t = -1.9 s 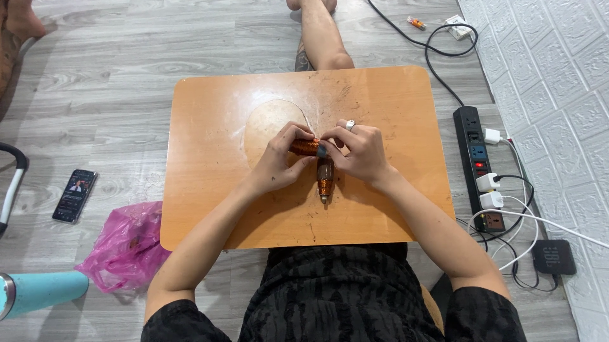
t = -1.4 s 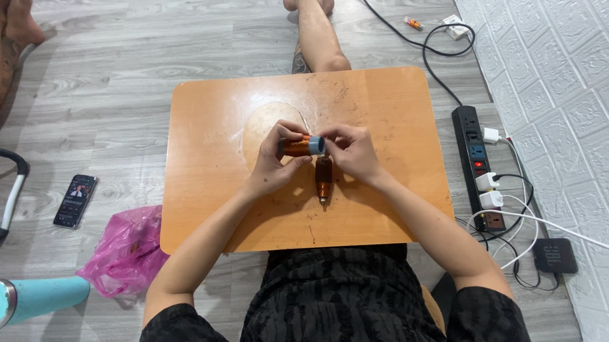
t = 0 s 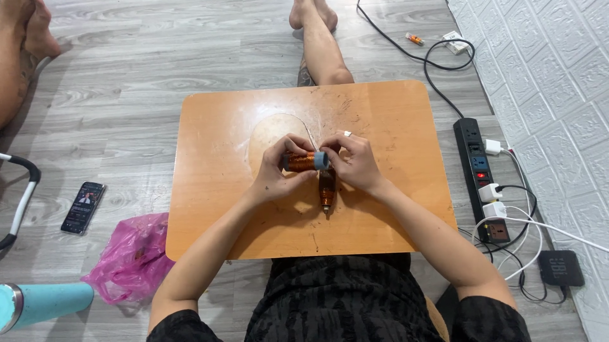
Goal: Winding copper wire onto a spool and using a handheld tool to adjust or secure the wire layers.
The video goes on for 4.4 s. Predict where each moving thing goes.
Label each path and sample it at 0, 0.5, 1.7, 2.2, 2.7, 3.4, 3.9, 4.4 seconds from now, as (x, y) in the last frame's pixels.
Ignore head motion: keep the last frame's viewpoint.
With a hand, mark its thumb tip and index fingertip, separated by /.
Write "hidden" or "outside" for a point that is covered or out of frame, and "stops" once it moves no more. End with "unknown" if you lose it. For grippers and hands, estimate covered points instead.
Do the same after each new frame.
gray spool wound with copper wire: (304, 161) (295, 143) (298, 166) (295, 150) (290, 142) (298, 143) (296, 138) (304, 167)
brown motor armature with copper windings and metal shaft: (327, 183) (327, 183) (327, 183) (297, 178) (304, 170) (309, 167) (316, 148) (326, 142)
left hand: (317, 173)/(305, 157) (309, 145)/(298, 129) (305, 181)/(307, 162) (312, 162)/(309, 135) (306, 145)/(294, 124) (308, 146)/(303, 128) (301, 142)/(303, 130) (313, 178)/(316, 160)
right hand: (322, 149)/(321, 149) (315, 161)/(314, 161) (314, 157)/(313, 154) (316, 154)/(310, 152) (316, 156)/(310, 150) (315, 154)/(313, 154) (315, 159)/(313, 159) (323, 145)/(324, 150)

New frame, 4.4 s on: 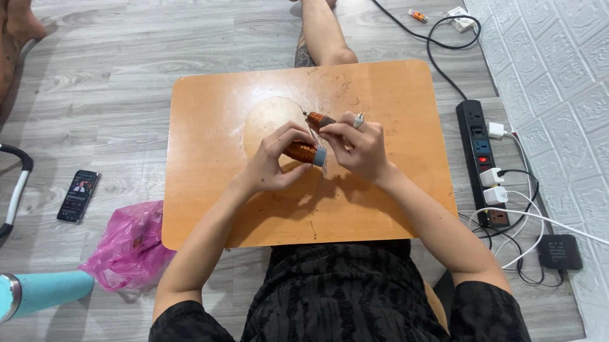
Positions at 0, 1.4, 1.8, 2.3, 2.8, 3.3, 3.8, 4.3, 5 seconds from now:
gray spool wound with copper wire: (304, 152) (307, 142) (303, 147) (299, 139) (292, 124) (306, 133) (306, 143) (295, 123) (301, 124)
brown motor armature with copper windings and metal shaft: (326, 125) hidden hidden (326, 145) (322, 127) stops
left hand: (314, 164)/(316, 144) (316, 145)/(320, 127) (312, 159)/(311, 137) (309, 151)/(307, 127) (309, 129)/(296, 107) (311, 142)/(317, 120) (310, 150)/(313, 135) (297, 130)/(294, 112) (310, 130)/(307, 116)
right hand: (323, 129)/(325, 133) (320, 140)/(319, 141) (319, 137)/(318, 137) (318, 134)/(314, 133) (314, 144)/(312, 146) (325, 133)/(322, 135) (323, 130)/(325, 132) (317, 136)/(314, 137) (313, 144)/(312, 142)

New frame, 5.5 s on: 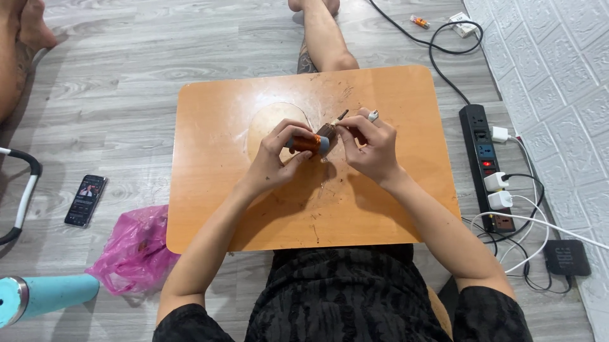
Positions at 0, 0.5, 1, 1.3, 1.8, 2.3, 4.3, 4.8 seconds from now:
gray spool wound with copper wire: (306, 143) (304, 145) (299, 130) (306, 142) (298, 151) (298, 141) (314, 146) (308, 146)
left hand: (314, 150)/(315, 138) (306, 152)/(303, 136) (309, 135)/(301, 121) (318, 147)/(316, 135) (303, 157)/(305, 141) (297, 147)/(297, 128) unknown
right hand: (336, 123)/(337, 126) (321, 140)/(322, 144) (315, 150)/(316, 152) (324, 140)/(322, 143) (314, 143)/(312, 144) (318, 145)/(314, 149) (323, 146)/(322, 139) (317, 146)/(317, 138)

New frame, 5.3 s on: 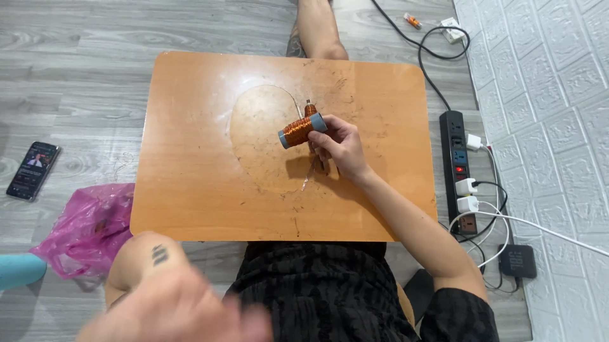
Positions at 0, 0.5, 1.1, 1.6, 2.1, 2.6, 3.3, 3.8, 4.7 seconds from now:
gray spool wound with copper wire: (302, 130) (302, 130) (283, 110) (267, 98) (262, 95) (284, 115) (288, 115) (281, 111) (294, 126)
left hand: (287, 264)/(254, 183) (307, 141)/(311, 109) (292, 115)/(284, 88) (275, 103)/(267, 75) (271, 104)/(265, 74) (286, 127)/(292, 96) (291, 124)/(292, 93) (270, 112)/(283, 91) (301, 132)/(301, 114)
right hand: (309, 133)/(309, 125) (313, 131)/(313, 124) (303, 137)/(300, 127) (306, 138)/(302, 141) (336, 120)/(325, 105) (301, 140)/(303, 113) (322, 125)/(315, 119) (307, 130)/(299, 129) (312, 124)/(305, 125)

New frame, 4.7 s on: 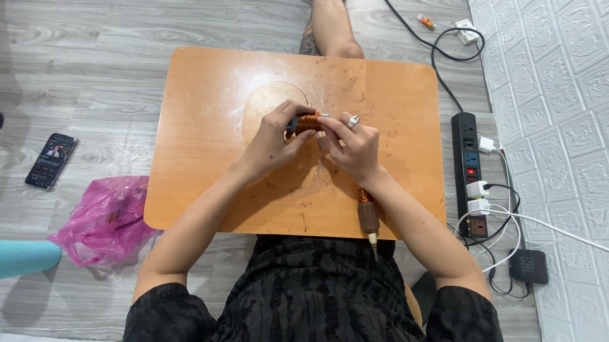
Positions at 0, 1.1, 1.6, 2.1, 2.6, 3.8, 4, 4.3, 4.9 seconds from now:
gray spool wound with copper wire: (307, 122) (309, 136) (323, 117) (334, 99) (352, 83) (318, 120) (318, 120) (317, 119) (330, 125)
brown motor armature with copper windings and metal shaft: (368, 218) (368, 218) (368, 218) (286, 202) (308, 144) (296, 162) stops
left hand: (314, 128)/(315, 110) (310, 143)/(315, 129) (291, 166)/(267, 145) (280, 212)/(281, 190) (293, 155)/(302, 129) (326, 127)/(324, 101) (328, 123)/(324, 108) (329, 119)/(322, 108) (322, 130)/(328, 111)
right hand: (326, 120)/(319, 121) (324, 135)/(315, 131) (333, 120)/(324, 120) (348, 104)/(339, 105) (357, 94)/(355, 85) (334, 119)/(330, 117) (335, 126)/(337, 124) (345, 120)/(344, 128) (346, 106)/(345, 104)

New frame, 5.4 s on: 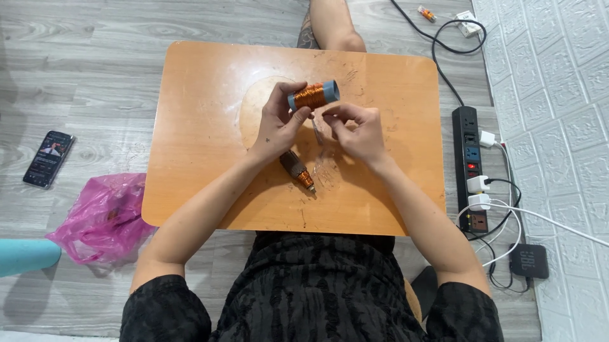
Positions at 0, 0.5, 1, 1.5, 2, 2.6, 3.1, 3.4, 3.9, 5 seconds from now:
gray spool wound with copper wire: (313, 96) (316, 100) (310, 112) (304, 108) (300, 106) stops
left hand: (311, 105)/(307, 81) (320, 109)/(314, 89) (325, 122)/(326, 112) (318, 108)/(314, 102) (308, 106)/(307, 100) (310, 103)/(309, 100) (310, 107)/(310, 103) stops
right hand: (326, 116)/(323, 115) (320, 120)/(317, 123) (328, 115)/(325, 115) (350, 100)/(348, 87) (355, 94)/(356, 78) (346, 103)/(348, 97) (345, 108)/(345, 95) (347, 120)/(349, 89) (366, 109)/(357, 107) (370, 115)/(363, 126)

